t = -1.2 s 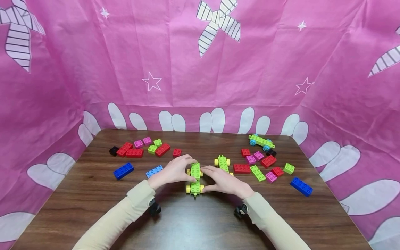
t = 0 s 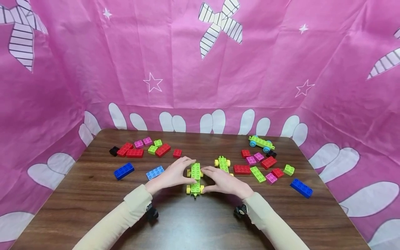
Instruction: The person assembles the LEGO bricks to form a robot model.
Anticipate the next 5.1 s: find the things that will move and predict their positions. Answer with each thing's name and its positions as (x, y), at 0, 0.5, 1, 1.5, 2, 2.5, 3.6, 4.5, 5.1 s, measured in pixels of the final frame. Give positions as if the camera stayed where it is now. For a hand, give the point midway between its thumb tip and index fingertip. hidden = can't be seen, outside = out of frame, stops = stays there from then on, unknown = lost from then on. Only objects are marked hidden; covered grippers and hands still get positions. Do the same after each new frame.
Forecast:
left hand: (200, 173) (198, 172) (198, 172) (198, 172) (194, 167) (185, 156) (182, 157) stops

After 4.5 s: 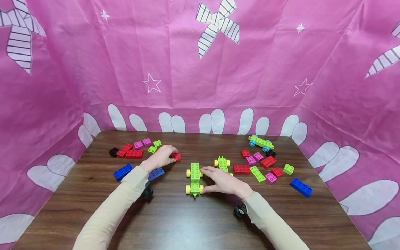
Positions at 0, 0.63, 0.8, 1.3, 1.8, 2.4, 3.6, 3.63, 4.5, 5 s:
small red square brick: (176, 157) (178, 157) (179, 157) (181, 158) (185, 161) (189, 163) (193, 163) stops
left hand: (180, 158) (181, 158) (182, 158) (184, 160) (188, 163) (192, 164) (196, 165) stops

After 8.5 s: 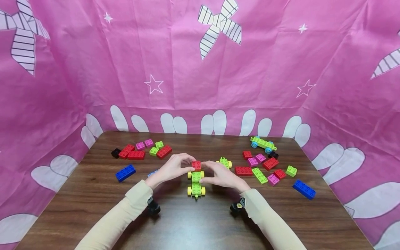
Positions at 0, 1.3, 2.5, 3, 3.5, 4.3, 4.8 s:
lime green wheeled base with yellow wheels: (196, 185) (196, 185) (195, 183) (194, 179) (194, 174) stops
long lime green brick: (196, 176) (196, 176) (195, 173) (194, 169) (193, 165) stops
small red square brick: (196, 166) (196, 166) (195, 163) (193, 160) (192, 156) stops
lime green wheeled base with yellow wheels: (224, 163) (224, 163) (224, 163) (225, 172) (225, 172) (221, 173) (219, 175)
left hand: (198, 167) (198, 167) (196, 165) (195, 161) stops
right hand: (203, 175) (203, 175) (221, 170) (227, 173) (229, 175) stops

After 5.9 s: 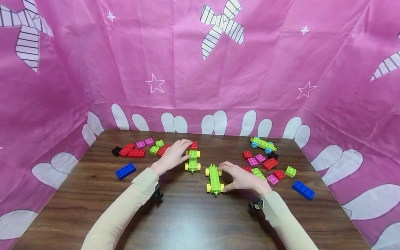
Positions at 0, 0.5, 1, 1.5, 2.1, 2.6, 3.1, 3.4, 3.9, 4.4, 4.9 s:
lime green wheeled base with yellow wheels: (214, 179) (211, 182) (209, 183) (207, 183) (202, 182) stops
left hand: (195, 151) (195, 147) (195, 145) (197, 155) (199, 180) stops
right hand: (223, 182) (220, 186) (217, 187) (216, 187) (211, 187) (208, 185) (214, 181) (229, 175) (258, 174) (275, 179) (276, 183)

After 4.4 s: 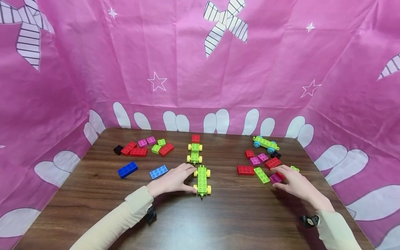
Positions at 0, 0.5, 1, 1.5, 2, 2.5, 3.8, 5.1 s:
small pink square brick: (276, 178) (276, 179) (278, 183) (280, 185) (274, 179) (255, 174) (221, 169) (205, 173)
right hand: (278, 179) (279, 183) (283, 186) (284, 189) (278, 182) (260, 176) (224, 172) (207, 176)

